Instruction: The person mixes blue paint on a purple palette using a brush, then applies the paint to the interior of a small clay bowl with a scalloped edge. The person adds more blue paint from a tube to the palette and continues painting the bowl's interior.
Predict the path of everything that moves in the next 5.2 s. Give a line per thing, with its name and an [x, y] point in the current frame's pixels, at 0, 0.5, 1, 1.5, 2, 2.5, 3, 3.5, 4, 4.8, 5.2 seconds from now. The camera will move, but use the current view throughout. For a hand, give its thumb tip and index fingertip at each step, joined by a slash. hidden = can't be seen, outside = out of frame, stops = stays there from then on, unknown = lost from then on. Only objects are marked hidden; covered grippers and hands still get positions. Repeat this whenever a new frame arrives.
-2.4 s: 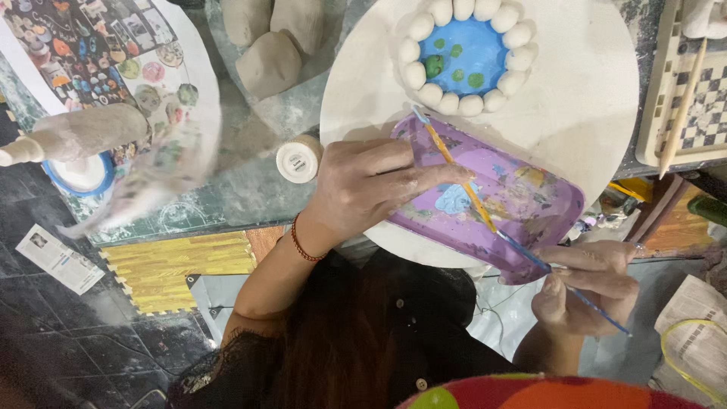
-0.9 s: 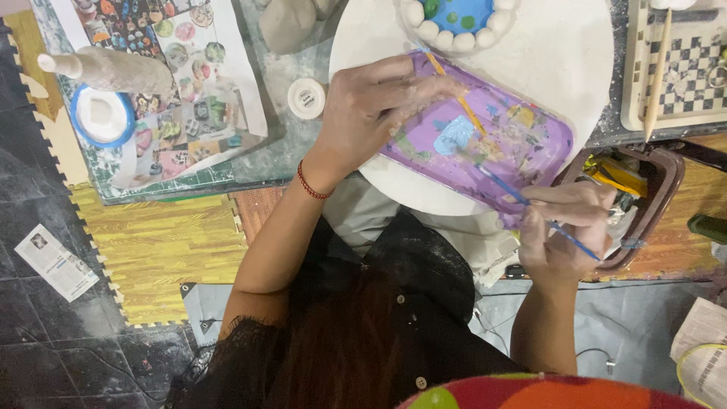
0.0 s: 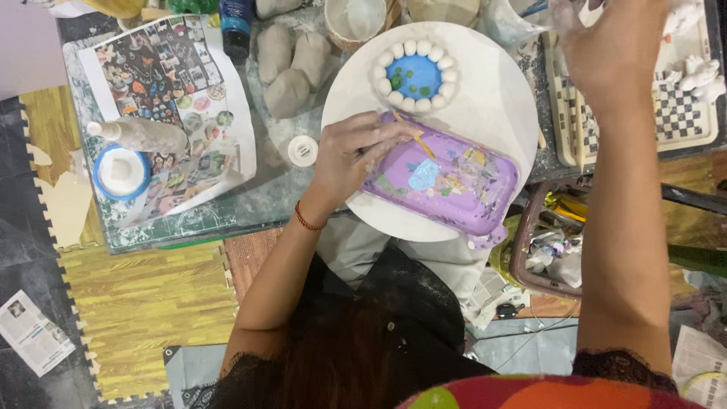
yellow-handled paintbrush: [413, 135] [430, 137] [404, 192] [381, 145] [401, 148] [403, 148] [402, 147] [387, 137] [380, 133] [385, 135] [387, 134]
blue-handled paintbrush: [553, 163] [587, 120] [496, 206] [501, 203] [491, 234] [485, 227] [490, 226] [492, 227] [491, 218] [490, 230] [497, 225]
left hand: [394, 146]/[410, 124] [409, 142]/[424, 120] [397, 197]/[402, 183] [376, 148]/[383, 139] [398, 152]/[400, 140] [402, 153]/[404, 141] [401, 151]/[404, 141] [384, 142]/[386, 136] [377, 138]/[379, 130] [382, 137]/[388, 135] [382, 140]/[387, 134]
right hand: [572, 9]/outside [630, 137]/[616, 153] [502, 208]/[512, 206] [512, 208]/[522, 207] [488, 236]/[484, 229] [484, 228]/[480, 231] [488, 223]/[493, 224] [487, 225]/[492, 230] [494, 219]/[506, 220] [485, 228]/[501, 232] [494, 227]/[505, 226]

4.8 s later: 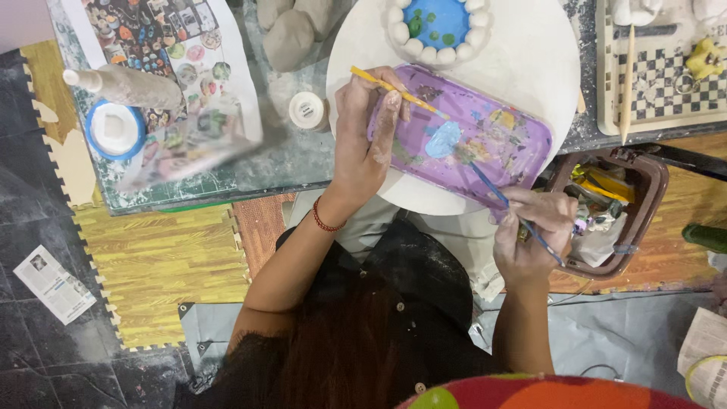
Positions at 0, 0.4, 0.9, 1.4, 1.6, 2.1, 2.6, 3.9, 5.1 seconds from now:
blue-handled paintbrush: [511, 207] [519, 201] [511, 204] [508, 204] [525, 207] [509, 201] [500, 209] [489, 206] [512, 191]
right hand: [505, 204]/[523, 209] [515, 203]/[528, 203] [508, 203]/[524, 205] [503, 205]/[522, 206] [517, 203]/[534, 203] [506, 202]/[521, 202] [499, 213]/[512, 214] [493, 207]/[506, 212] [511, 194]/[534, 197]

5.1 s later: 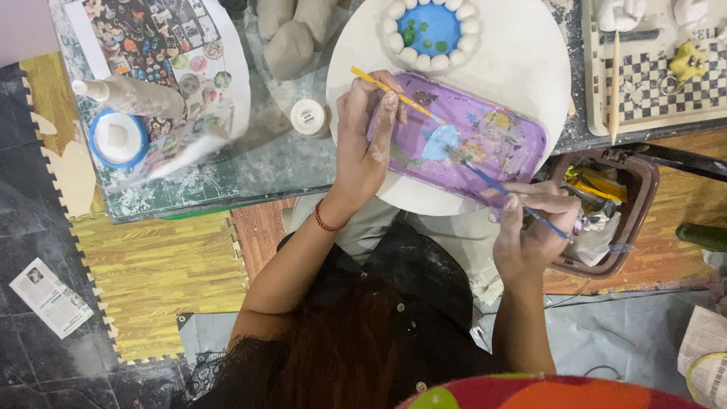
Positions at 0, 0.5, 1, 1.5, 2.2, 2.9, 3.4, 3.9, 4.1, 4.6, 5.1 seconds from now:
yellow-handled paintbrush: [398, 95] [400, 93] [400, 92] [398, 93] [401, 93] [405, 94] [402, 96] [398, 92] [399, 70] [436, 44] [411, 27]
blue-handled paintbrush: [509, 194] [493, 213] [501, 204] [512, 200] [505, 214] [502, 213] [507, 205] [560, 217] [567, 156] [485, 87] [535, 66]
purple paint palette: [461, 140] [463, 138] [463, 137] [462, 138] [464, 138] [466, 139] [463, 141] [460, 147] [415, 220] stops
left hand: [394, 95]/[402, 91] [397, 96]/[403, 90] [395, 94]/[401, 90] [395, 95]/[401, 89] [398, 95]/[404, 91] [400, 95]/[406, 92] [399, 98]/[405, 94] [398, 91]/[404, 87] [401, 74]/[401, 71] [434, 29]/[434, 33] [400, 26]/[408, 20]
right hand: [508, 197]/[530, 200] [493, 204]/[515, 212] [502, 202]/[521, 209] [508, 199]/[522, 203] [501, 213]/[524, 222] [500, 207]/[522, 214] [502, 205]/[522, 210] [551, 208]/[572, 201] [612, 150]/[602, 160] [482, 83]/[492, 75] [552, 65]/[550, 68]

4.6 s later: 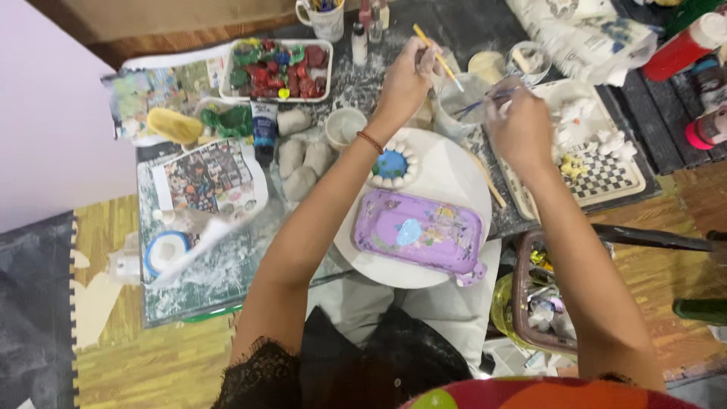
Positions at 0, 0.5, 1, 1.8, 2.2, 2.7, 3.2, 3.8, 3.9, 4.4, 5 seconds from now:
yellow-handled paintbrush: [438, 58] [416, 41] [415, 96] [418, 71] [419, 69] [421, 75] [424, 76] [426, 76] [424, 76] [427, 82] [428, 83]
blue-handled paintbrush: [486, 100] [534, 81] [529, 190] [534, 194] [546, 189] [533, 203] [523, 198] [532, 204] [518, 206] [537, 211] [536, 208]
purple paint palette: [418, 232] [418, 232] [446, 185] [461, 157] [464, 154] [466, 153] [468, 152] stops
left hand: [437, 44]/[437, 48] [406, 40]/[413, 35] [396, 91]/[408, 84] [401, 68]/[414, 62] [403, 66]/[417, 61] [404, 72]/[418, 65] [408, 74]/[422, 66] [411, 74]/[423, 69] [409, 74]/[423, 66] [410, 79]/[425, 73] [413, 80]/[424, 73]
right hand: [483, 96]/[492, 89] [550, 81]/[548, 83] [525, 183]/[541, 182] [529, 191]/[553, 191] [538, 184]/[557, 189] [530, 199]/[549, 202] [522, 195]/[543, 202] [524, 202]/[545, 207] [517, 208]/[535, 210] [535, 204]/[553, 208] [531, 204]/[552, 207]

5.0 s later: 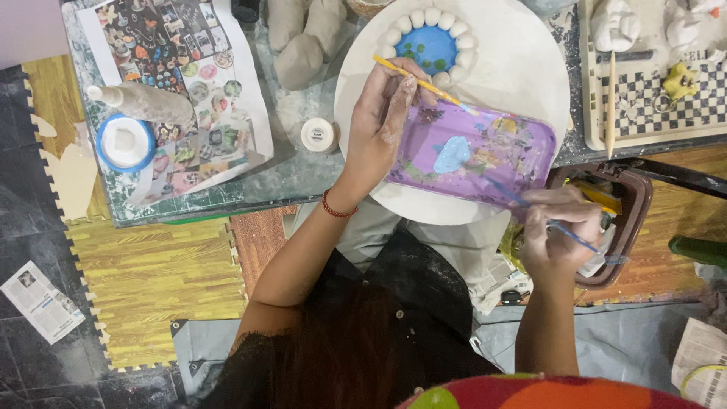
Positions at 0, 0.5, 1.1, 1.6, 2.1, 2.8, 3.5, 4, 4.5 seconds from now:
yellow-handled paintbrush: [426, 85] [426, 84] [423, 88] [441, 112] [442, 111] [442, 113] [441, 110] [431, 103] [423, 96]
blue-handled paintbrush: [534, 209] [529, 208] [525, 200] [535, 222] [525, 217] [516, 220] [505, 227] [505, 215] [504, 213]
left hand: [410, 83]/[422, 75] [410, 81]/[422, 74] [409, 84]/[421, 78] [440, 113]/[446, 113] [441, 112]/[450, 112] [443, 115]/[450, 109] [445, 116]/[442, 102] [435, 100]/[427, 99] [425, 88]/[419, 92]
right hand: [530, 205]/[551, 208] [525, 204]/[545, 205] [526, 198]/[547, 202] [544, 226]/[563, 223] [528, 218]/[548, 219] [520, 223]/[539, 227] [507, 221]/[506, 231] [507, 212]/[511, 221] [503, 214]/[520, 217]

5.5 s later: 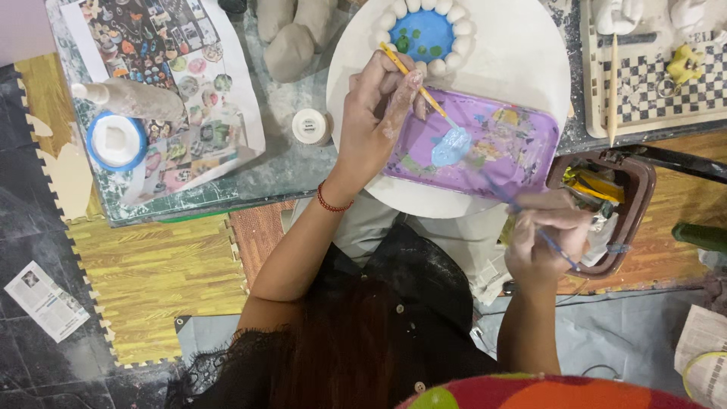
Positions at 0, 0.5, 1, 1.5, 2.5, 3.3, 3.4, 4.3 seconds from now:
blue-handled paintbrush: [523, 216] [504, 213] [522, 220] [503, 212] [516, 207] [524, 209] [517, 213] [528, 208]
right hand: [521, 213]/[541, 214] [499, 214]/[522, 215] [521, 222]/[544, 223] [503, 213]/[523, 216] [514, 203]/[534, 207] [516, 202]/[534, 204] [510, 204]/[528, 211] [525, 201]/[543, 207]

